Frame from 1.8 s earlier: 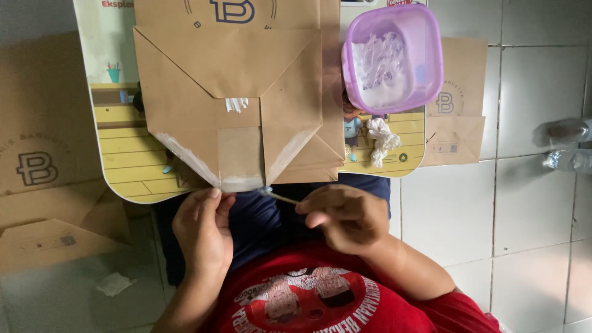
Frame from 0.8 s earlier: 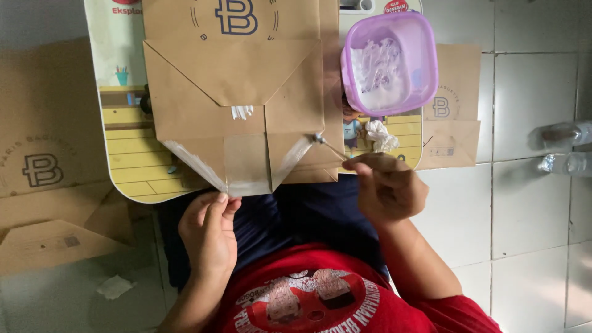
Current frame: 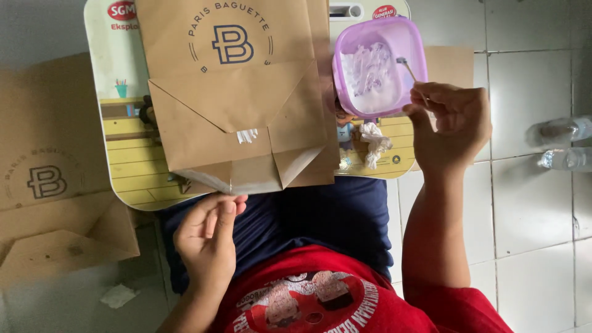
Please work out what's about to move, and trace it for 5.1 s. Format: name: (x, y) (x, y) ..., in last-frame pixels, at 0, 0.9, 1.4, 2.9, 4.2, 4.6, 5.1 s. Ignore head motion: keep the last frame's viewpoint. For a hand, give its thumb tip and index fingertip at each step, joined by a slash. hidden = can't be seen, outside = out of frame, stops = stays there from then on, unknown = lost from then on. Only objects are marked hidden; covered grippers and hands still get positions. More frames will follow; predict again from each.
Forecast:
brown Paris Baguette paper bag: (235, 74) (236, 69) (232, 68) (218, 72) (224, 70) (220, 68) (227, 66)
thin wooden glue stick: (412, 76) (372, 99) stops
crumpled white tissue: (374, 142) (343, 148) (314, 150) (164, 157) (176, 152) (186, 126) (182, 141)
left hand: (232, 205)/(233, 199) (257, 163)/(259, 143) (253, 166)/(257, 145) (182, 196)/(183, 181) (185, 196)/(185, 172) (189, 195)/(183, 166) (189, 195)/(188, 170)
right hand: (407, 101)/(437, 101) (349, 166)/(340, 159) (332, 157)/(317, 147) (176, 173)/(169, 160) (183, 162)/(180, 154) (188, 140)/(188, 132) (185, 148)/(185, 143)

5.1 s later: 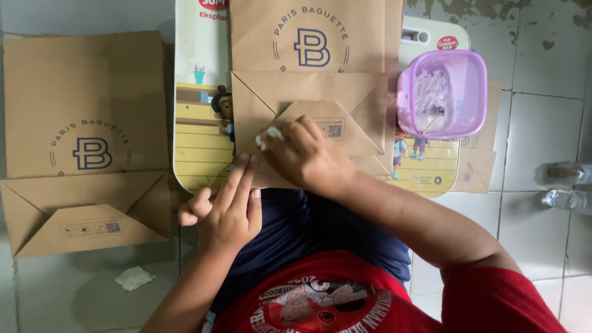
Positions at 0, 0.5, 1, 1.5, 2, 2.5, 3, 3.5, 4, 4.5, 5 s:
crumpled white tissue: (268, 137) (301, 122) (277, 140) (291, 116) (319, 105) (358, 144) (327, 123) (365, 133) (355, 125) (333, 106) (341, 152)
left hand: (250, 189)/(252, 164) (255, 188)/(254, 158) (266, 185)/(263, 158) (265, 183)/(265, 153) (271, 181)/(269, 151) (314, 176)/(327, 139) (317, 177)/(326, 156) (316, 175)/(337, 152) (317, 178)/(336, 154) (318, 179)/(332, 157) (278, 193)/(271, 163)
right hand: (264, 143)/(266, 138) (298, 127)/(298, 122) (274, 152)/(273, 146) (288, 126)/(289, 124) (317, 119)/(314, 109) (362, 155)/(357, 142) (327, 135)/(325, 125) (367, 143)/(365, 135) (346, 140)/(351, 131) (331, 142)/(338, 116) (339, 160)/(343, 156)

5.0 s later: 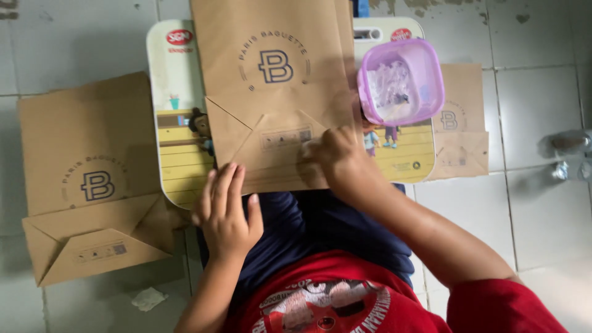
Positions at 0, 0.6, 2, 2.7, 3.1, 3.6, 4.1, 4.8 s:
brown Paris Baguette paper bag: (277, 81) (276, 79) (278, 78) (281, 73) (281, 73) (275, 75) (254, 92) (287, 81)
crumpled white tissue: (309, 149) (259, 124) (257, 164) (374, 151) (387, 162) (402, 164) stops
left hand: (255, 194)/(246, 167) (237, 198)/(233, 171) (241, 195)/(233, 172) (238, 193)/(235, 168) (218, 150)/(207, 123) (204, 98)/(198, 98) (189, 115)/(187, 99) (202, 116)/(210, 116)
right hand: (309, 157)/(312, 153) (249, 139)/(251, 130) (258, 164)/(257, 160) (380, 162)/(368, 154) (385, 173)/(370, 160) (336, 132)/(355, 94) (324, 101)/(344, 70) (371, 88)/(385, 29)

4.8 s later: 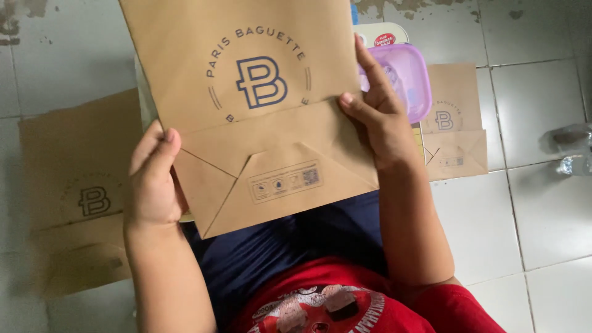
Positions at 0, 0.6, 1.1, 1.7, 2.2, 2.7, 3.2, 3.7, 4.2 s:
brown Paris Baguette paper bag: (264, 95) (576, 141) (492, 122) (452, 115) (451, 114) (456, 113) (442, 117) stops
brown Paris Baguette paper bag: (317, 78) (317, 78) (317, 78) (317, 78) (317, 78) (317, 78) (317, 78) (317, 78) (261, 94)
left hand: (177, 136)/(186, 135) (501, 171)/(472, 182) (434, 157)/(427, 144) (400, 159)/(393, 145) (399, 158)/(395, 147) (406, 169)/(408, 159) (412, 183)/(404, 160) (367, 219)/(382, 215) (253, 187)/(229, 141)
right hand: (342, 98)/(356, 39) outside (514, 138)/(528, 128) (475, 129)/(484, 122) (481, 128)/(487, 117) (494, 139)/(492, 131) (538, 175)/(542, 168) (420, 187)/(412, 180) (283, 170)/(285, 121)

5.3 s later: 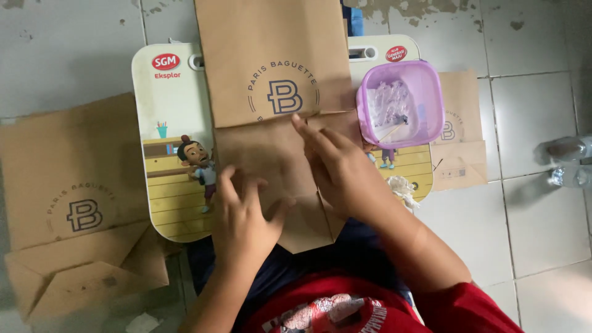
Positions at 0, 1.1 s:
left hand: (292, 200)/(261, 188) (284, 176)/(208, 139)
right hand: (311, 158)/(296, 119) (276, 115)/(252, 118)

